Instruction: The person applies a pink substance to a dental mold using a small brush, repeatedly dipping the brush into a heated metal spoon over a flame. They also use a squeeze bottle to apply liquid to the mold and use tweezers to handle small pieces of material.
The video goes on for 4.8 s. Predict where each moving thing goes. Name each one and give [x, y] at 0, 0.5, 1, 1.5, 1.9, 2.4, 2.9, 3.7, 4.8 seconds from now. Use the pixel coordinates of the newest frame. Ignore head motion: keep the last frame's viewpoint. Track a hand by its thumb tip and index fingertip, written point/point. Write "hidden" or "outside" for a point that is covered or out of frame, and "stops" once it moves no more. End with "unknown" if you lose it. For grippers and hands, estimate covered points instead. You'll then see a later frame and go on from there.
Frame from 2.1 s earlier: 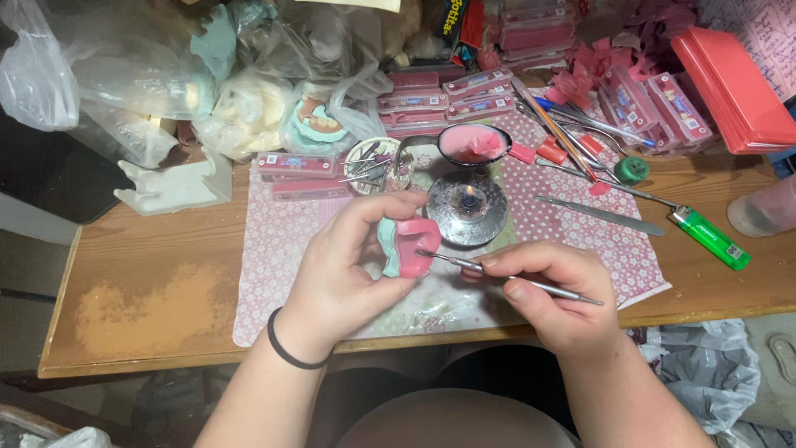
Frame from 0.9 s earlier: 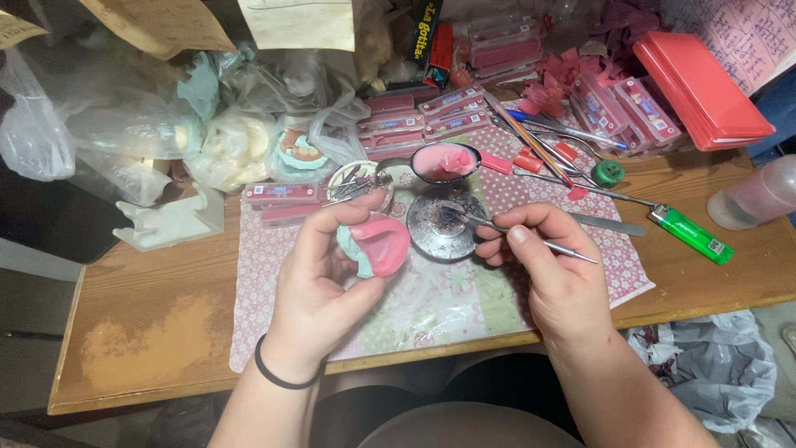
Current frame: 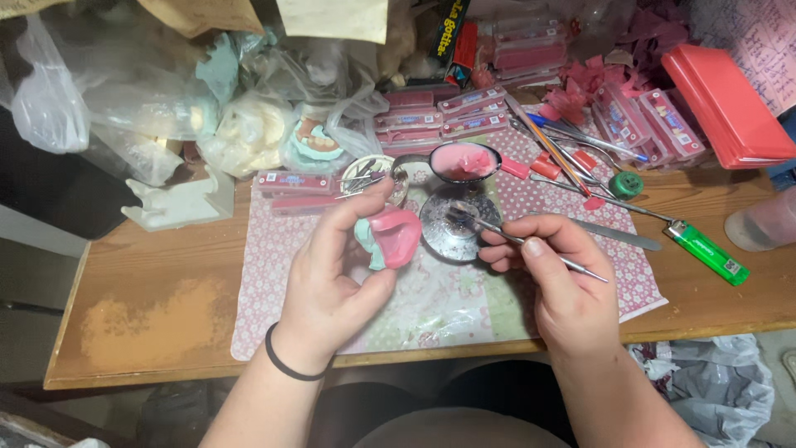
slim metal wax sculpting tool: [529, 246] [483, 291] [491, 284] [489, 286] [497, 273] [486, 293] [480, 296] [532, 241] [533, 243]
left hand: [391, 267]/[378, 200] [388, 274]/[384, 209] [391, 275]/[385, 213] [392, 272]/[386, 209] [390, 279]/[391, 208] [387, 281]/[389, 209] [388, 282]/[388, 208] [394, 263]/[357, 196] [392, 264]/[363, 192]
right hand: [528, 241]/[510, 231] [487, 305]/[457, 281] [491, 293]/[468, 272] [490, 295]/[466, 273] [495, 288]/[476, 265] [491, 301]/[469, 280] [483, 310]/[461, 285] [526, 234]/[513, 227] [529, 234]/[516, 228]

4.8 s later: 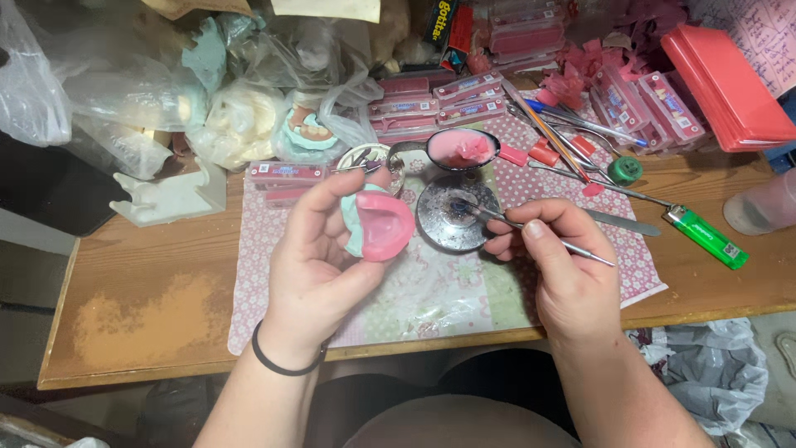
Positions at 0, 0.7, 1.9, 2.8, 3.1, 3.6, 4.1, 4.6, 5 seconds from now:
teal dental mold with pink wax: [378, 225] [394, 233] [395, 234] [395, 233] [394, 234] [399, 236] [397, 235] [397, 230] [380, 231]
slim metal wax sculpting tool: [532, 231] [475, 289] [474, 288] [474, 289] [489, 276] [498, 266] [480, 286] [556, 194] [552, 198]
left hand: [390, 256]/[359, 182] [398, 256]/[381, 193] [394, 260]/[382, 196] [390, 261]/[383, 195] [391, 261]/[381, 193] [392, 267]/[389, 191] [391, 265]/[385, 192] [400, 258]/[391, 184] [404, 266]/[373, 167]
right hand: [528, 223]/[515, 217] [478, 302]/[450, 276] [473, 302]/[449, 275] [473, 305]/[448, 277] [486, 285]/[463, 263] [494, 280]/[476, 260] [476, 299]/[456, 274] [548, 196]/[533, 177] [540, 200]/[530, 181]

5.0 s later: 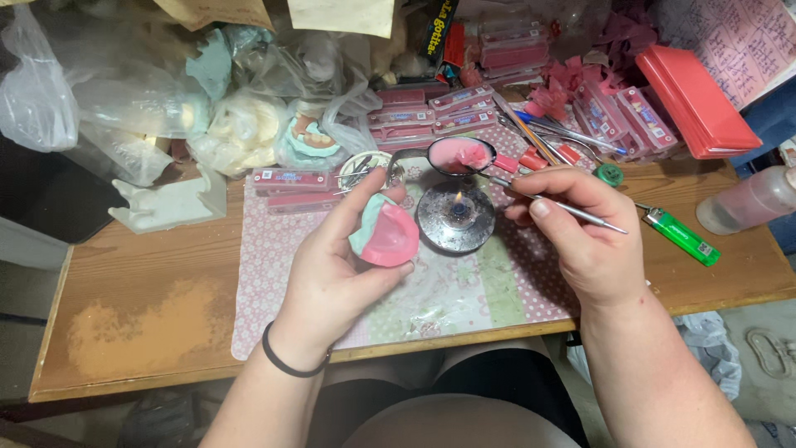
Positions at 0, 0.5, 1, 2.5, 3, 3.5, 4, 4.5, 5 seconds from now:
teal dental mold with pink wax: [386, 233] [385, 234] [385, 234] [409, 244] [425, 232] [419, 234] stops
slim metal wax sculpting tool: [545, 200] [530, 232] [530, 230] [559, 213] [541, 188] [509, 236] [540, 195] [541, 195] [510, 229]
left hand: [409, 266]/[379, 171] [404, 269]/[385, 206] [406, 268]/[378, 210] [418, 280]/[409, 199] [420, 268]/[439, 202] [414, 265]/[431, 202] [411, 266]/[425, 202] stops
right hand: [534, 202]/[524, 185] [525, 229]/[510, 215] [530, 225]/[513, 216] [564, 208]/[549, 202] [548, 177]/[529, 180] [528, 239]/[505, 230] [562, 193]/[539, 187] [557, 190]/[536, 184] [531, 232]/[509, 222]

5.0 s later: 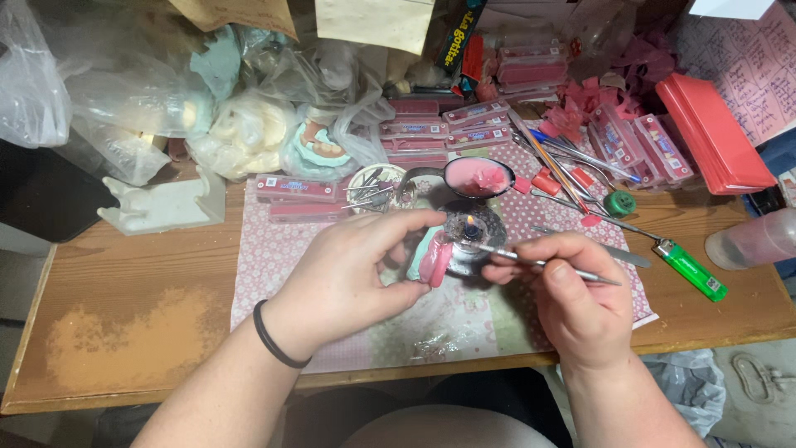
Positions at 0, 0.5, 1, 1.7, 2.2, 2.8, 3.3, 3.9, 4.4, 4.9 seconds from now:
teal dental mold with pink wax: [430, 256] [430, 256] [428, 254] [421, 248] [420, 247] [415, 250] [416, 253] [423, 259] stops
slim metal wax sculpting tool: [529, 261] [529, 258] [533, 270] [553, 251] [554, 253] [552, 252] [550, 254] [528, 293] [524, 283] [522, 277]
left hand: [423, 290]/[441, 223] [422, 289]/[443, 223] [424, 287]/[440, 221] [427, 289]/[437, 210] [429, 285]/[437, 209] [413, 288]/[431, 217] [407, 292]/[431, 220] [407, 298]/[437, 231] stops
right hand: [553, 268]/[527, 253] [553, 266]/[528, 249] [555, 279]/[533, 265] [549, 243]/[530, 237] [547, 242]/[530, 239] [550, 243]/[531, 239] [552, 244]/[530, 239] [527, 300]/[498, 281] [525, 293]/[500, 272] [525, 289]/[501, 263]

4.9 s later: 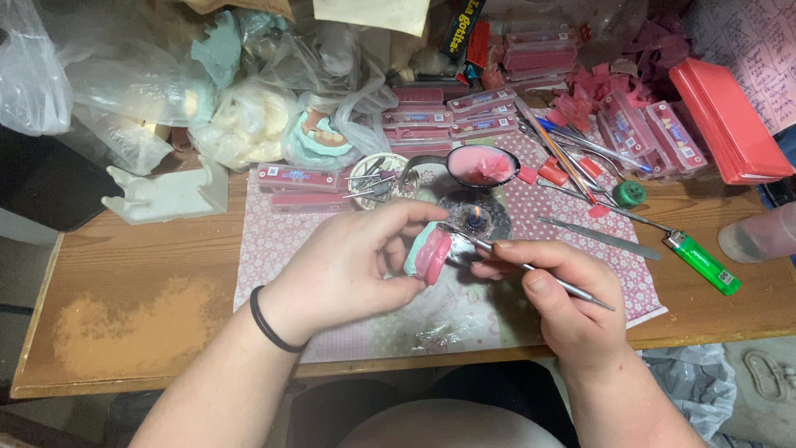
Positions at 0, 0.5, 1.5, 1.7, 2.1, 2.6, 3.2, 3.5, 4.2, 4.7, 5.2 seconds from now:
slim metal wax sculpting tool: [526, 266] [522, 282] [526, 295] [530, 289] [532, 284] [530, 279] [546, 254] [566, 214] [535, 261] [526, 266] [551, 243]
left hand: [411, 289]/[441, 221] [409, 286]/[440, 222] [409, 287]/[438, 220] [407, 288]/[438, 222] [408, 287]/[439, 221] [407, 289]/[441, 222] [410, 289]/[440, 220] [415, 287]/[440, 214] [419, 281]/[439, 213] [421, 282]/[440, 213] [427, 278]/[440, 204]
right hand: [529, 278]/[505, 252] [524, 292]/[500, 270] [530, 307]/[499, 290] [531, 300]/[504, 279] [534, 300]/[507, 276] [531, 295]/[506, 269] [556, 256]/[539, 242] [563, 205]/[549, 198] [544, 273]/[529, 254] [531, 280]/[515, 258] [553, 236]/[532, 231]

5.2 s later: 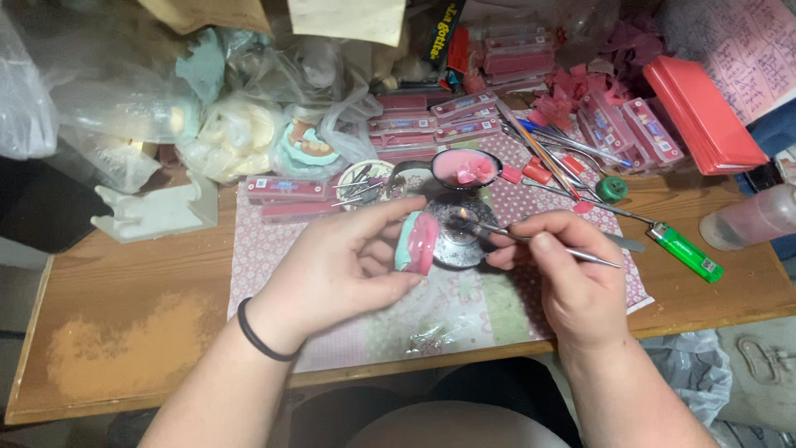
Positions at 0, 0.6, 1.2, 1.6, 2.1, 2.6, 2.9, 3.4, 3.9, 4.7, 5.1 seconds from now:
teal dental mold with pink wax: [417, 243] [415, 248] [418, 250] [420, 251] [419, 253] [420, 257] [423, 260] [422, 259] [424, 260] [416, 252] [418, 248]
slim metal wax sculpting tool: [535, 241] [540, 242] [541, 245] [521, 278] [520, 291] [523, 277] [520, 270] [520, 285] [522, 264] [547, 212] [545, 211]
left hand: [416, 282]/[426, 208] [410, 288]/[425, 215] [415, 287]/[427, 216] [414, 289]/[428, 219] [411, 292]/[430, 222] [418, 296]/[436, 223] [417, 297]/[435, 226] [415, 297]/[436, 226] [416, 298]/[437, 226] [411, 290]/[425, 223] [414, 285]/[425, 216]
right hand: [536, 234]/[517, 230] [534, 230]/[519, 229] [536, 237]/[521, 234] [519, 289]/[493, 270] [523, 301]/[496, 286] [527, 290]/[502, 267] [525, 284]/[498, 258] [521, 295]/[495, 275] [525, 272]/[501, 252] [549, 208]/[536, 197] [551, 204]/[529, 197]

